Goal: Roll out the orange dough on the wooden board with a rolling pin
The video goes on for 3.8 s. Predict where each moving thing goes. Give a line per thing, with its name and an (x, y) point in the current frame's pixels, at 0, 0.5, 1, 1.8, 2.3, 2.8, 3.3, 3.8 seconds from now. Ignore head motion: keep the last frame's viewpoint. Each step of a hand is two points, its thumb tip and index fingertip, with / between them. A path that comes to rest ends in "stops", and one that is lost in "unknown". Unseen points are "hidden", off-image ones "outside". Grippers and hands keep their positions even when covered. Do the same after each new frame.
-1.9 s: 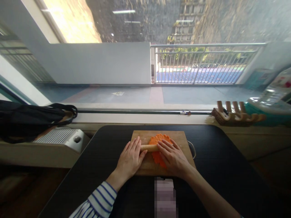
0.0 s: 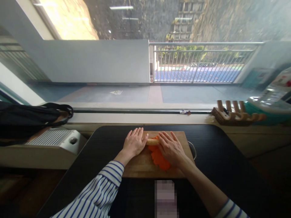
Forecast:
wooden rolling pin: (152, 142) (150, 149) (162, 143) (161, 138) (161, 136) (162, 143) (162, 138) (160, 135)
left hand: (147, 135)/(143, 129) (145, 153)/(144, 148) (159, 146)/(156, 140) (156, 132)/(154, 127) (155, 130)/(153, 125) (157, 142)/(155, 133) (156, 134)/(154, 127) (154, 128)/(152, 123)
right hand: (159, 143)/(156, 136) (160, 157)/(156, 150) (173, 142)/(170, 140) (169, 130)/(167, 130) (168, 128)/(167, 128) (173, 144)/(170, 136) (169, 133)/(167, 129) (167, 126)/(165, 126)

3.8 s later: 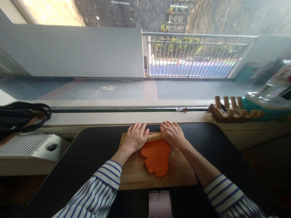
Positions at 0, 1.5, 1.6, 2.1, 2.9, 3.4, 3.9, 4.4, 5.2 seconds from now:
wooden rolling pin: (154, 137) (156, 138) (155, 138) (154, 136) (157, 145) (157, 153) (166, 156) (165, 150) (165, 155)
left hand: (147, 130)/(145, 124) (149, 132)/(146, 125) (148, 131)/(146, 124) (148, 128)/(146, 123) (152, 144)/(149, 134) (150, 155)/(150, 145) (161, 158)/(161, 153) (161, 150)/(161, 138) (164, 159)/(161, 142)
right hand: (162, 127)/(160, 126) (163, 131)/(161, 127) (163, 129)/(161, 127) (162, 126)/(161, 127) (168, 145)/(165, 137) (171, 161)/(167, 150) (182, 161)/(177, 157) (177, 146)/(174, 143) (177, 154)/(174, 147)

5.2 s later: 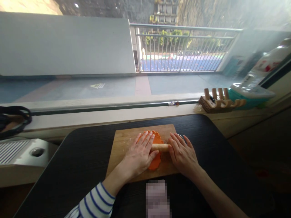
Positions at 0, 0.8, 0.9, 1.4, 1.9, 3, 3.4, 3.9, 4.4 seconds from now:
wooden rolling pin: (159, 147) (159, 139) (159, 141) (158, 138) (157, 132) (155, 131) (156, 133) (158, 139) (157, 143)
left hand: (158, 151)/(155, 136) (157, 134)/(152, 125) (157, 139)/(153, 128) (156, 134)/(151, 125) (152, 123)/(148, 118) (151, 122)/(148, 117) (153, 125)/(149, 119) (157, 138)/(152, 127) (149, 149)/(149, 141)
right hand: (171, 145)/(168, 140) (167, 129)/(165, 125) (168, 133)/(166, 128) (167, 129)/(165, 124) (163, 119)/(161, 116) (161, 118)/(159, 115) (163, 121)/(160, 118) (168, 130)/(166, 126) (170, 137)/(168, 136)

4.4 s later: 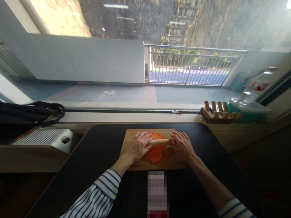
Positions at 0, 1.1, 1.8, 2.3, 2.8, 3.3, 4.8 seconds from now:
left hand: (153, 146)/(153, 140) (149, 132)/(146, 128) (151, 138)/(147, 131) (149, 130)/(146, 126) (150, 132)/(147, 128) (150, 135)/(147, 129) (150, 148)/(150, 143)
right hand: (171, 138)/(170, 138) (163, 131)/(161, 126) (165, 135)/(164, 130) (163, 128)/(161, 124) (164, 130)/(162, 126) (164, 132)/(163, 128) (165, 139)/(163, 136)

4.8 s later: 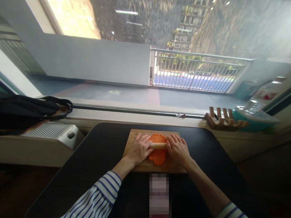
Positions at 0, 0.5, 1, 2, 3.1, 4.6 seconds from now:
wooden rolling pin: (158, 146) (153, 147) (153, 144) (152, 143) (152, 138) (151, 140)
left hand: (154, 150)/(153, 144) (146, 151)/(146, 145) (148, 142)/(143, 133) (147, 136)/(143, 131) (146, 126)/(143, 124) (147, 129)/(144, 125)
right hand: (168, 142)/(166, 139) (163, 142)/(161, 136) (161, 138)/(160, 133) (161, 135)/(160, 131) (161, 128)/(159, 126) (161, 131)/(160, 128)

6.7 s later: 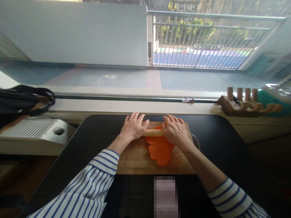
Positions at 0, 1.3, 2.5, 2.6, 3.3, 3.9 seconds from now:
wooden rolling pin: (154, 133) (155, 138) (155, 127) (155, 127) (156, 139) (156, 149)
left hand: (148, 121)/(144, 115) (147, 129)/(143, 122) (148, 112)/(145, 111) (148, 112)/(145, 111) (148, 134)/(144, 125) (148, 156)/(147, 150)
right hand: (165, 123)/(164, 118) (166, 132)/(164, 126) (165, 116)/(163, 114) (165, 116)/(163, 114) (165, 136)/(163, 131) (167, 152)/(164, 145)

